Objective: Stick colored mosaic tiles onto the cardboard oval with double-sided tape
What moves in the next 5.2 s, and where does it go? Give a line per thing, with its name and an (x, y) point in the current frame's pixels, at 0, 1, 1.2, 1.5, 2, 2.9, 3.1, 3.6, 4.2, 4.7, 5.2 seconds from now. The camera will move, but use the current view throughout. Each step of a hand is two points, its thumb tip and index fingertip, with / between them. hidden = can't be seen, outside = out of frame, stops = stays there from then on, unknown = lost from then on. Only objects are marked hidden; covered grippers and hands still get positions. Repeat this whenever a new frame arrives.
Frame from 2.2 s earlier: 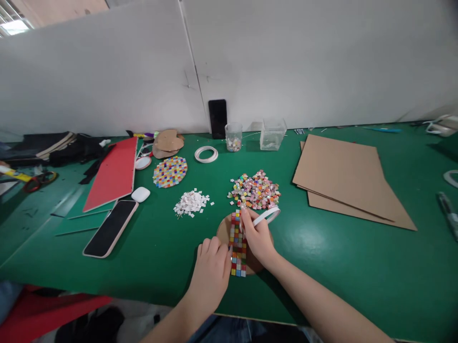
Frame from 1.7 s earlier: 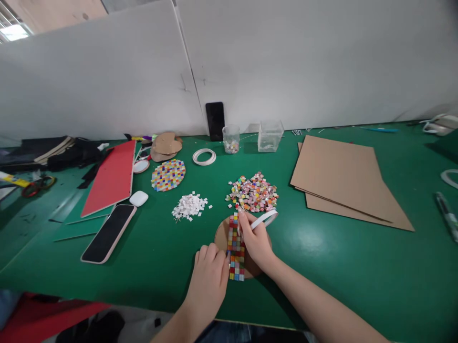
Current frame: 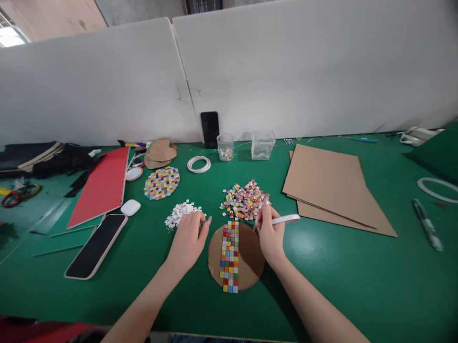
white double-sided tape roll: (285, 220) (268, 208) (268, 210) (271, 210) (251, 215) (257, 212) (255, 214) (257, 219) (261, 222) stops
small mosaic tile: hidden hidden hidden (226, 207) (235, 214) (242, 218) stops
left hand: (207, 221)/(205, 228) (220, 210)/(224, 204) (220, 209)/(223, 206) (222, 210)/(225, 206) (233, 225)/(238, 213) (227, 206)/(230, 207) (243, 221)/(239, 226) (237, 220)/(239, 233) stops
right hand: (266, 203)/(262, 223) (247, 207)/(239, 213) (248, 207)/(241, 211) (251, 206)/(246, 218) (235, 217)/(231, 226) (243, 208)/(246, 233) (242, 210)/(244, 231) (241, 217)/(244, 237) (244, 218)/(243, 238) (241, 222)/(238, 237) (244, 220)/(244, 238)

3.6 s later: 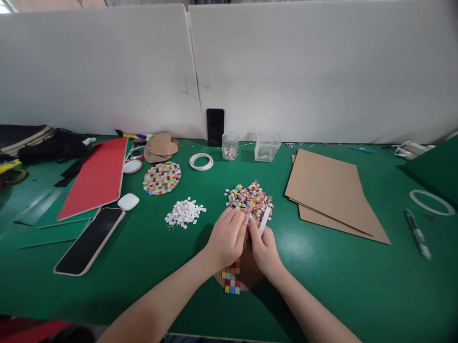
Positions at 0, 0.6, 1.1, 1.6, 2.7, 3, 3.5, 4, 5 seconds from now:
white double-sided tape roll: (265, 221) (269, 224) (269, 224) (270, 223) (271, 223) (273, 222) (277, 226) (276, 230) (274, 225)
right hand: (249, 218)/(250, 238) (252, 219)/(249, 239) (248, 223)/(243, 238) (251, 221)/(249, 239) (249, 226)/(246, 238) (250, 222)/(249, 236) (250, 223)/(250, 238) (250, 225)/(248, 240) (252, 222)/(242, 230)

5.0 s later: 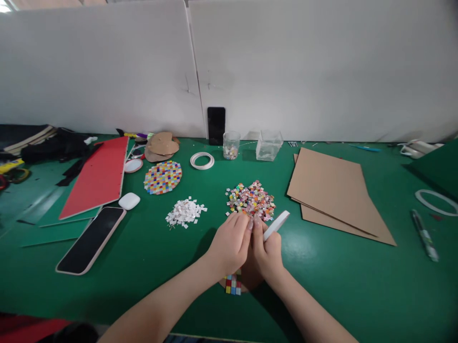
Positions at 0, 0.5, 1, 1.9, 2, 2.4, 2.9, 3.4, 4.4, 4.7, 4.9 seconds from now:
left hand: (249, 226)/(252, 236) (246, 222)/(243, 236) (250, 221)/(250, 234) (247, 223)/(245, 237) (247, 221)/(245, 236) (250, 223)/(250, 234) (246, 223)/(244, 235) (248, 221)/(240, 233) (223, 194)/(219, 212) (199, 192)/(199, 204) (183, 192)/(180, 208)
right hand: (254, 223)/(244, 230) (248, 226)/(242, 237) (253, 222)/(245, 234) (253, 227)/(249, 240) (252, 227)/(247, 236) (254, 223)/(244, 225) (250, 224)/(246, 233) (248, 226)/(246, 237) (252, 223)/(253, 239) (251, 222)/(251, 236) (251, 221)/(250, 234)

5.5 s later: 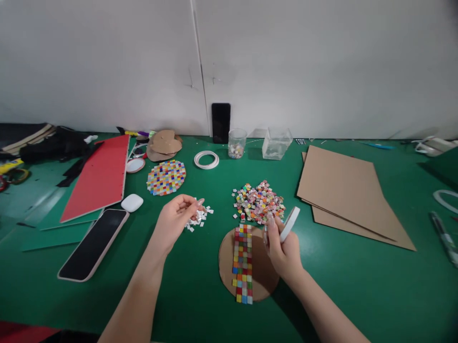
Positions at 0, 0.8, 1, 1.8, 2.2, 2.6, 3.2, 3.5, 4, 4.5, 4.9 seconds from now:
white double-sided tape roll: (290, 224) (290, 223) (290, 223) (289, 223) (282, 224) (266, 230) (255, 245) (245, 224) (246, 225) (248, 224) (250, 221)
small mosaic tile: (270, 217) (270, 217) (269, 218) (269, 218) (259, 220) (251, 228) hidden hidden hidden hidden hidden
left hand: (202, 201)/(198, 208) (194, 203)/(191, 217) (195, 203)/(196, 207) (196, 204)/(196, 196) (211, 207)/(207, 207) (248, 238)/(250, 242) (240, 236)/(250, 220) (229, 220)/(234, 214) (236, 224)/(240, 205) (232, 228)/(245, 217) (239, 226)/(237, 202)
right hand: (267, 223)/(265, 236) (268, 221)/(266, 235) (267, 221)/(267, 236) (267, 221)/(270, 239) (258, 226)/(262, 244) (248, 229)/(249, 253) (240, 263)/(256, 275) (250, 236)/(242, 242) (246, 241)/(235, 244) (249, 231)/(253, 247) (251, 228)/(254, 241)

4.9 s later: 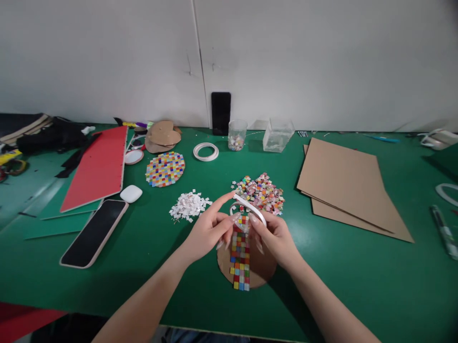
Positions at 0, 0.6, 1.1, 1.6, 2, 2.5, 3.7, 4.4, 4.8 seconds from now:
white double-sided tape roll: (248, 212) (251, 216) (223, 202) (210, 197) (215, 200) (245, 227) (262, 213) (246, 224) (244, 225)
left hand: (236, 216)/(235, 193) (236, 216)/(234, 191) (177, 186)/(172, 174) (175, 185)/(173, 178) (183, 185)/(188, 188) (214, 194)/(226, 202) (229, 211)/(233, 220) (219, 202)/(232, 212) (226, 208)/(239, 216)
right hand: (248, 218)/(251, 231) (244, 222)/(245, 231) (211, 210)/(217, 218) (198, 206)/(200, 208) (210, 203)/(208, 210) (255, 235)/(249, 250) (277, 213)/(275, 231) (253, 228)/(262, 249) (251, 231)/(259, 251)

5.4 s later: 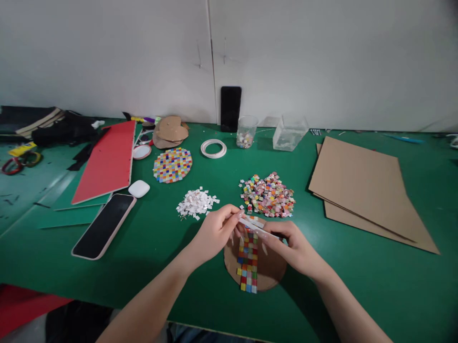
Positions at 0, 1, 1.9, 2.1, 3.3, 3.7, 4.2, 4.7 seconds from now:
white double-sided tape roll: (256, 229) (264, 266) (274, 236) (267, 228) (265, 224) (263, 224) (266, 222) (267, 219)
left hand: (241, 214)/(245, 221) (215, 192)/(219, 183) (279, 218)/(270, 198) (272, 220)/(259, 198) (203, 187)/(205, 181) (196, 193)/(200, 184) (247, 227)/(246, 234) (258, 236)/(262, 242)
right hand: (260, 232)/(268, 252) (271, 286)/(278, 313) (273, 217)/(278, 249) (269, 220)/(273, 247) (275, 211)/(281, 237) (270, 213)/(277, 237) (267, 214)/(272, 238) (266, 214)/(273, 236)

